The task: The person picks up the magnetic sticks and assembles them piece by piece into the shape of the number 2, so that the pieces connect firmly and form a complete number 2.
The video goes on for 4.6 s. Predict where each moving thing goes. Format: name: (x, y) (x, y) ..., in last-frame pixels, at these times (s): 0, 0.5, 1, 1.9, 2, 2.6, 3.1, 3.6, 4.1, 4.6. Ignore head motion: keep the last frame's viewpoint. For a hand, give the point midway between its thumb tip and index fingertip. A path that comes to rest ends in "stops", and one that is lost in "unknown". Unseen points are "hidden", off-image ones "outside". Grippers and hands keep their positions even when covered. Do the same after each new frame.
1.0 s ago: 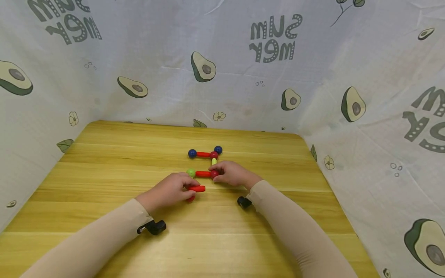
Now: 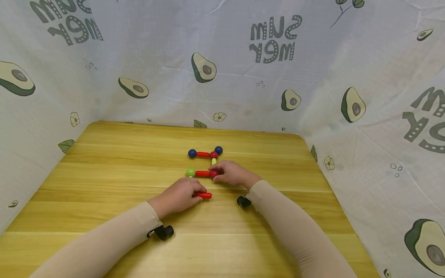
blue magnetic ball: (218, 150) (218, 150) (218, 150) (218, 150) (219, 150) (224, 155) (230, 165) (230, 177) (224, 184) (219, 188)
right hand: (218, 176) (218, 176) (218, 176) (227, 149) (226, 150) (229, 156) (236, 166) (236, 179) (231, 188) (225, 192)

